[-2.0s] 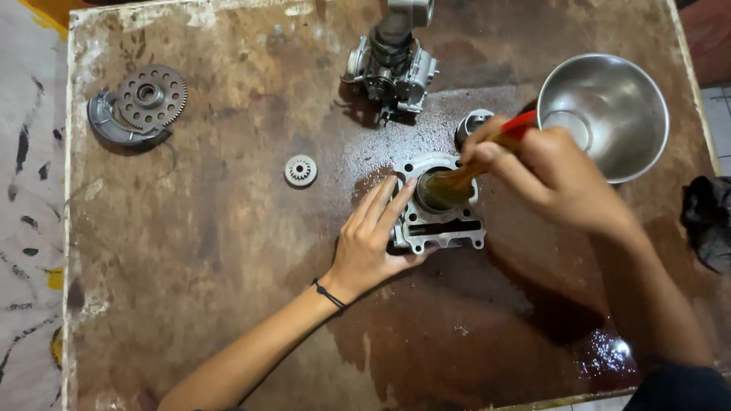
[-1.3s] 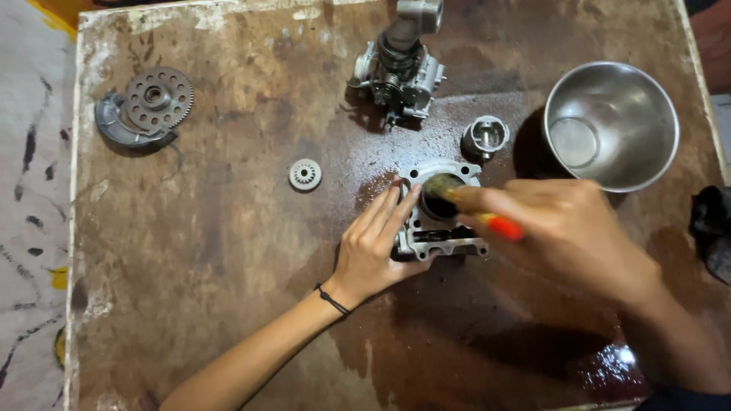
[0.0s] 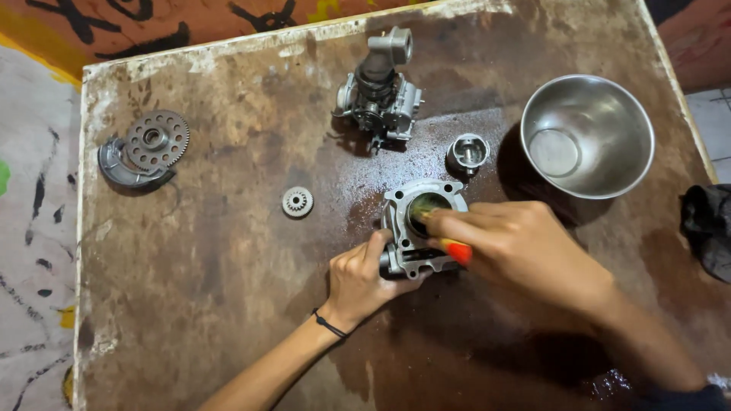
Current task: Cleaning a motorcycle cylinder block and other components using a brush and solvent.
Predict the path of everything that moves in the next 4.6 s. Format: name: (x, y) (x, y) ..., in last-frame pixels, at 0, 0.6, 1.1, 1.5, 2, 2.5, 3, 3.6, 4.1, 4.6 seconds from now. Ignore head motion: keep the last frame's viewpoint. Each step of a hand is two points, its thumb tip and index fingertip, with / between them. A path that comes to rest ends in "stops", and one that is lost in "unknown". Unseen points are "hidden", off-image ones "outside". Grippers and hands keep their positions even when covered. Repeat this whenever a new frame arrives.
red-tipped yellow paintbrush: (443, 235) (439, 219) (498, 193) (518, 185) (500, 155) (486, 163) (490, 150) (490, 183) (493, 180) (494, 172)
right hand: (465, 247)/(436, 223) (448, 244)/(434, 216) (486, 199)/(499, 181) (507, 181)/(517, 175) (494, 150)/(503, 138) (471, 189)/(471, 172) (468, 181)/(474, 165) (475, 217)/(475, 201) (476, 214)/(479, 202) (478, 205)/(481, 191)

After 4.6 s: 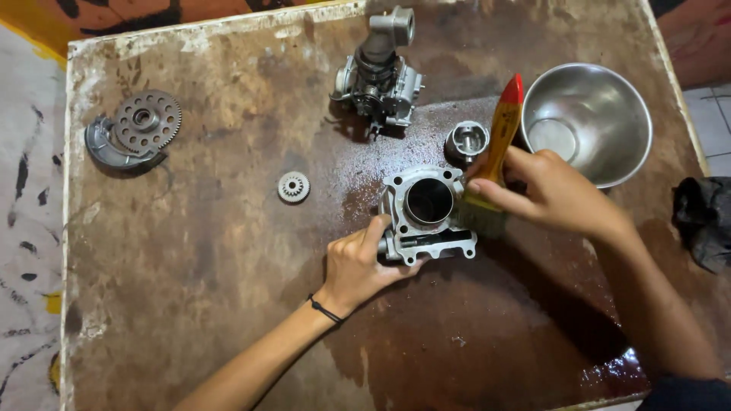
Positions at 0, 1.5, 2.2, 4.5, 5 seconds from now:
red-tipped yellow paintbrush: (496, 158) (485, 137) (448, 119) (424, 176) (436, 181)
left hand: (424, 259)/(389, 222) (424, 258)/(390, 223) (425, 259)/(389, 226) outside (500, 381)/(479, 365)
right hand: (479, 191)/(482, 177) (467, 169)/(476, 154) (432, 150)/(439, 136) (407, 185)/(410, 176) (412, 190)/(414, 184)

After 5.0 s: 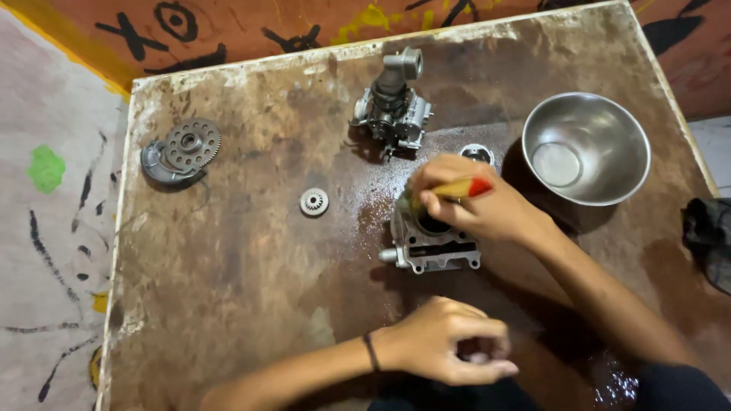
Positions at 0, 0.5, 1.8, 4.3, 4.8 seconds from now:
red-tipped yellow paintbrush: (443, 194) (448, 203) (435, 197) (518, 244) (538, 198)
left hand: (507, 387)/(488, 373) (415, 282)/(376, 232) (425, 275)/(382, 258) outside/(381, 408) (413, 287)/(390, 185)
right hand: (421, 201)/(424, 197) (417, 215)/(413, 211) (408, 208)/(416, 211) (497, 254)/(481, 228) (509, 217)/(498, 201)

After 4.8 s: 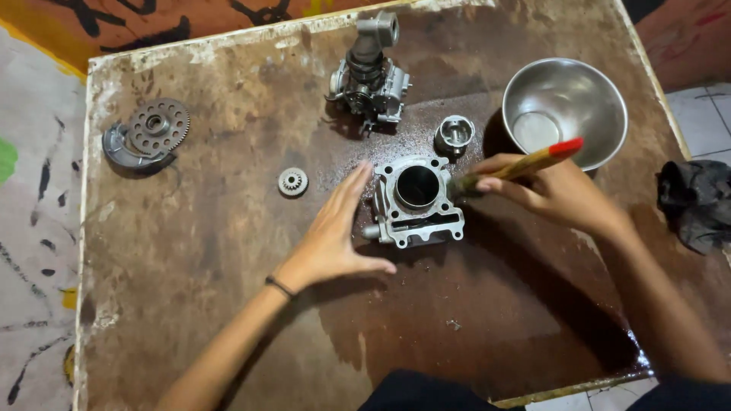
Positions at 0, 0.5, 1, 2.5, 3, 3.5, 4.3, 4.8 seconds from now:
red-tipped yellow paintbrush: (514, 170) (524, 177) (495, 204) (400, 221) (456, 196) (456, 218) (458, 183) (436, 205)
left hand: (392, 266)/(365, 163) (403, 259)/(385, 157) (406, 256)/(396, 165) (400, 246)/(397, 167) (406, 256)/(399, 167) stops
right hand: (486, 190)/(475, 175) (492, 191)/(481, 178) (468, 205)/(469, 194) (379, 221)/(396, 220) (435, 208)/(454, 216) (434, 218)/(451, 222) (438, 196)/(461, 198) (414, 209)/(428, 208)

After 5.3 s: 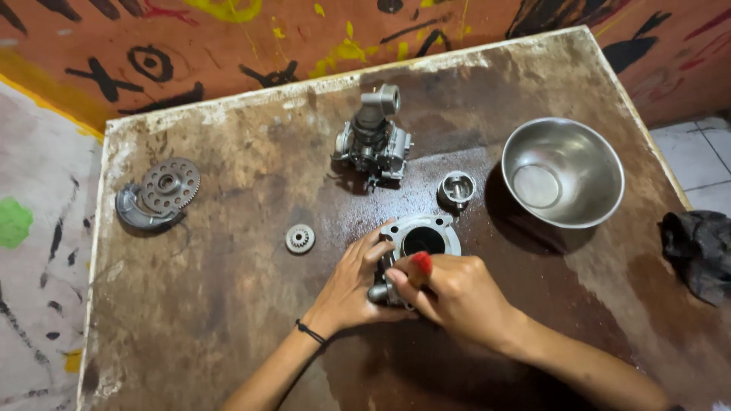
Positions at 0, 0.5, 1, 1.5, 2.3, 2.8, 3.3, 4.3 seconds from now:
red-tipped yellow paintbrush: (416, 274) (442, 249) (447, 271) (436, 281) (422, 288) (462, 247) (477, 254) (503, 211)
right hand: (396, 281)/(407, 274) (423, 264)/(445, 268) (425, 277)/(438, 275) (408, 289)/(416, 278) (391, 292)/(395, 281) (441, 259)/(467, 268) (452, 260)/(465, 258) (476, 213)/(473, 207)

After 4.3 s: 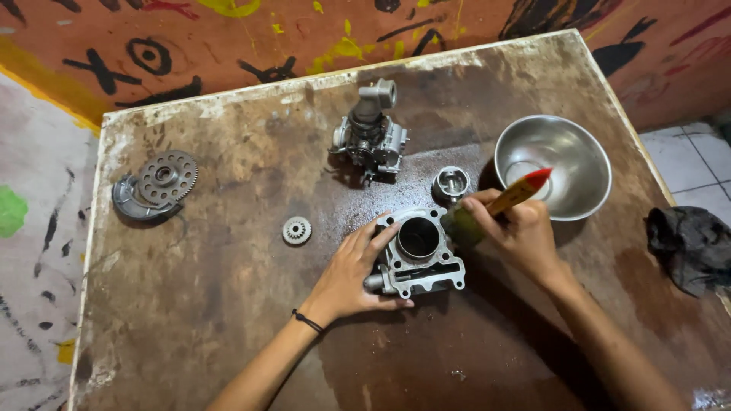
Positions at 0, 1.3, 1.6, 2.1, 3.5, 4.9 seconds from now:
red-tipped yellow paintbrush: (499, 204) (509, 211) (507, 212) (526, 238) (507, 239) (425, 235)
metal cylinder block: (419, 252) (430, 253) (427, 249) (425, 248) (421, 212) (380, 226)
left hand: (410, 308)/(398, 222) (454, 270)/(437, 195) (457, 268)/(427, 206) (444, 244)/(433, 200) (411, 176)/(396, 179) (382, 265)/(358, 185)
right hand: (473, 206)/(470, 201) (483, 216)/(476, 222) (483, 214)/(474, 220) (485, 246)/(482, 234) (463, 227)/(469, 212) (425, 247)/(383, 225)

